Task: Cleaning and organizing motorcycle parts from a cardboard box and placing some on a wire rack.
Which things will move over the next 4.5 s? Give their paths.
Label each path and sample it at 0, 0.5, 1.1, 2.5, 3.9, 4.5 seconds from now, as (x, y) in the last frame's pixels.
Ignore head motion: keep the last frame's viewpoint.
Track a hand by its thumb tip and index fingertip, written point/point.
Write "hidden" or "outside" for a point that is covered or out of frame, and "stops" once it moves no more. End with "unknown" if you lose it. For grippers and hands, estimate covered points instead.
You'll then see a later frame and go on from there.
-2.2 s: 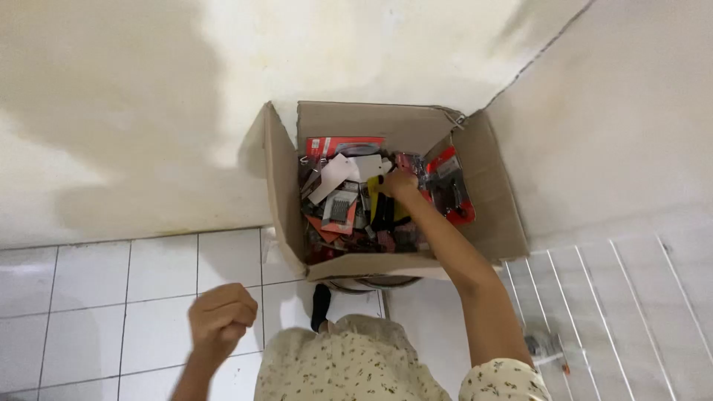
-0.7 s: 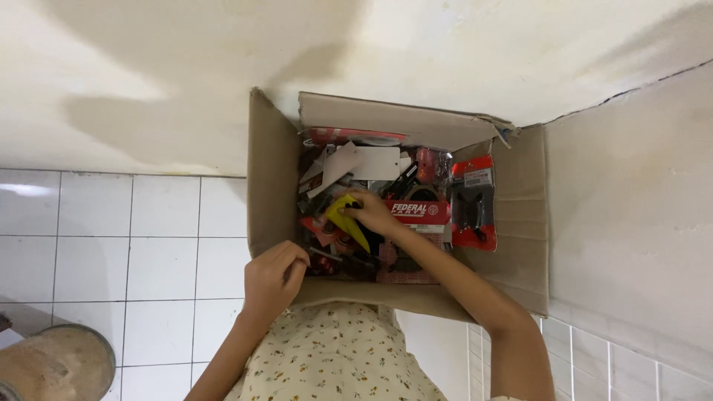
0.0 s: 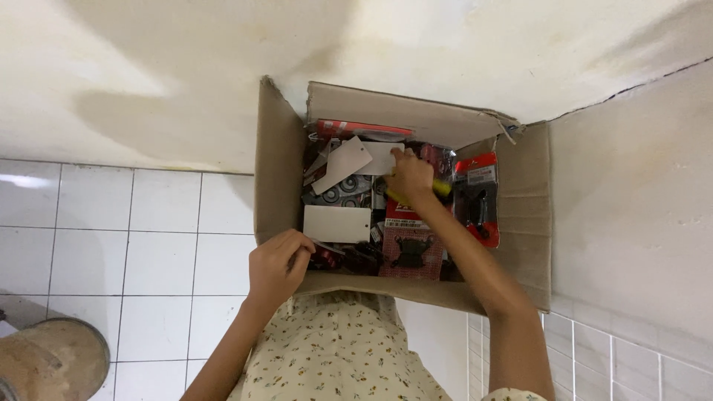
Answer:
yellow and black cloth: (418, 188) (427, 175) (470, 165) (445, 209) (406, 215) (398, 239)
red Federal Parts brake pad pack: (412, 238) (412, 238) (412, 238) (414, 218) (397, 163) (397, 163)
spring pack with white card back: hidden hidden hidden hidden (389, 248) (356, 247)
white-backed parts pack: (379, 158) (382, 166) (396, 159) (394, 162) hidden hidden
left hand: (303, 245)/(307, 250) (300, 245)/(305, 251) (308, 246)/(313, 250) (317, 244)/(320, 245) (319, 248)/(324, 243) (327, 243)/(325, 229)
right hand: (384, 179)/(394, 150) (387, 185)/(395, 181) (430, 153)/(429, 140) (419, 206)/(411, 208) (379, 221)/(373, 211) (375, 233)/(368, 227)

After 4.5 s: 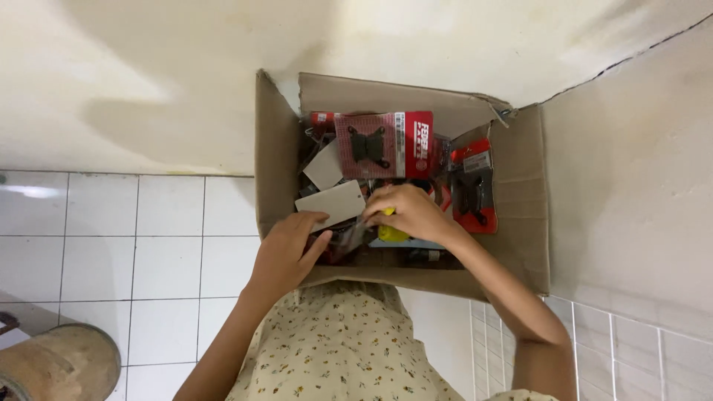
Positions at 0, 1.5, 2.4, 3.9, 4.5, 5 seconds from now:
yellow and black cloth: (392, 228) (341, 221) (338, 194) (348, 222) (317, 251) (347, 254)
spring pack with white card back: (351, 237) (307, 214) (321, 222) (329, 232) (309, 204) (291, 198)
left hand: (321, 234)/(319, 220) (287, 197)/(333, 184) (304, 181)/(338, 174) (302, 187)/(347, 174) (263, 208)/(288, 151) (244, 177)/(278, 140)
right hand: (369, 223)/(362, 217) (338, 232)/(341, 202) (339, 203)/(343, 174) (351, 231)/(329, 211) (317, 254)/(315, 228) (331, 251)/(344, 233)

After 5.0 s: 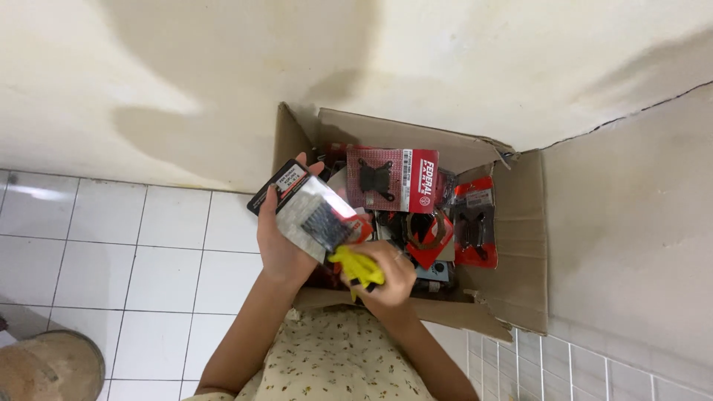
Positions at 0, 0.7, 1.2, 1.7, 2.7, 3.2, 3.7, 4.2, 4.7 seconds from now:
yellow and black cloth: (356, 268) (372, 239) (342, 242) (335, 272) (363, 248) (361, 249) (377, 236) (373, 246) (343, 265)
spring pack with white card back: (309, 212) (335, 240) (331, 216) (321, 214) (335, 220) (318, 206) (316, 202) (318, 205) (310, 199)
left hand: (269, 189)/(301, 158) (306, 203)/(350, 183) (321, 203)/(351, 181) (281, 201)/(316, 164) (308, 208)/(347, 173) (271, 184)/(324, 152) (264, 173)/(305, 139) (265, 171)/(314, 144) (253, 187)/(296, 144)
right hand: (341, 265)/(355, 248) (359, 221)/(367, 211) (327, 242)/(333, 220) (331, 268)/(333, 248) (355, 229)/(369, 217) (353, 239)/(364, 219) (376, 235)/(381, 211) (367, 247)/(373, 221) (337, 260)/(338, 242)

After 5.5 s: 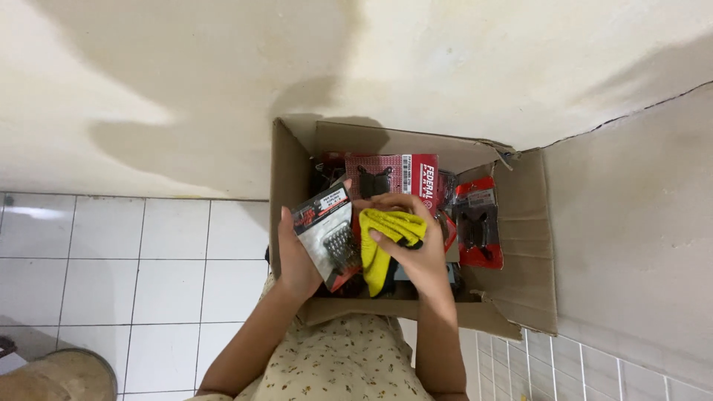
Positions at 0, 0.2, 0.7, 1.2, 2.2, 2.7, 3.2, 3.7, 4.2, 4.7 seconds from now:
yellow and black cloth: (384, 239) (389, 232) (382, 233) (369, 247) (370, 249) (351, 259) (357, 283) (368, 262) (350, 286) (376, 258)
spring pack with white card back: (333, 236) (336, 234) (335, 236) (323, 232) (343, 237) (323, 217) (324, 219) (316, 216) (318, 216) (336, 231)
left hand: (282, 205)/(345, 196) (287, 199)/(348, 187) (285, 200)/(351, 184) (269, 198)/(334, 176) (317, 191)/(368, 195) (289, 183)/(338, 174) (269, 179)/(332, 166) (256, 184)/(321, 162) (261, 181)/(322, 161) (288, 194)/(358, 180)
right hand: (372, 233)/(381, 204) (381, 226)/(385, 206) (372, 226)/(376, 205) (368, 253)/(360, 223) (356, 255)/(341, 232) (346, 282)/(332, 260) (344, 292)/(352, 277) (362, 265)/(375, 251) (343, 292)/(350, 275) (376, 252)/(388, 232)

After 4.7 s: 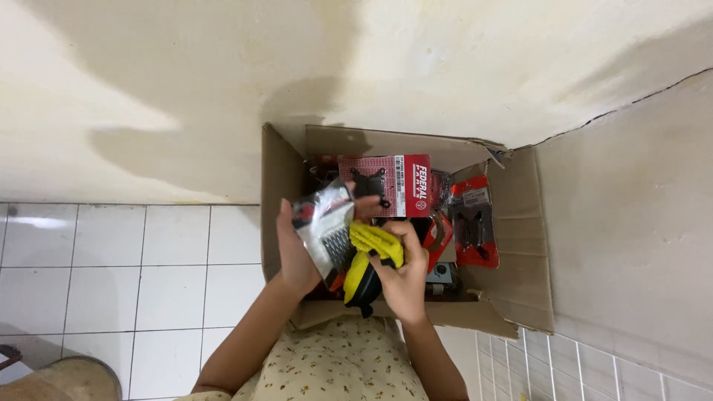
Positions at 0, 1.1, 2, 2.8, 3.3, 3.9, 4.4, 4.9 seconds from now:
yellow and black cloth: (370, 258) (346, 279) (346, 265) (342, 248) (375, 235) (370, 241) (375, 239) (356, 249)
spring pack with white card back: (329, 232) (317, 226) (340, 239) (339, 252) stops
left hand: (280, 196)/(351, 181) (270, 195)/(331, 174) (313, 212)/(361, 204) (310, 221)/(363, 226) (317, 223)/(353, 229) (310, 208)/(355, 199) (325, 211)/(361, 217) (300, 198)/(362, 199)
right hand: (371, 253)/(382, 233) (337, 287)/(345, 267) (344, 272)/(333, 245) (346, 250)/(343, 220) (384, 246)/(377, 211) (365, 236)/(360, 220) (370, 234)/(370, 215) (346, 250)/(336, 227)

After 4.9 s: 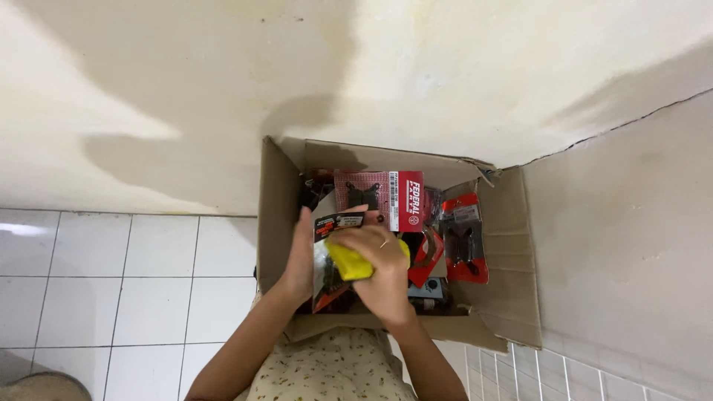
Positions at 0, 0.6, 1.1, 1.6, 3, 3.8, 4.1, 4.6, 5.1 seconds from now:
yellow and black cloth: (355, 257) (340, 275) (380, 273) (377, 299) (353, 264) (356, 249) (349, 253) (361, 233) (369, 236)
spring pack with white card back: (336, 258) (330, 235) (315, 236) (330, 225) (326, 238) (340, 250) (333, 262) stops
left hand: (300, 206)/(360, 209) (328, 214)/(355, 193) (271, 203)/(295, 167) (294, 198)/(308, 192) (288, 226)/(330, 211) (323, 245)/(345, 229) (324, 243)/(348, 232) (317, 246)/(342, 254) (314, 242)/(339, 253)
right hand: (345, 258)/(337, 235) (328, 281)/(320, 252) (377, 268)/(383, 242) (355, 284)/(368, 276) (347, 245)/(350, 232) (345, 231)/(352, 220) (337, 233)/(342, 220) (348, 212)/(359, 201) (363, 215)/(377, 203)

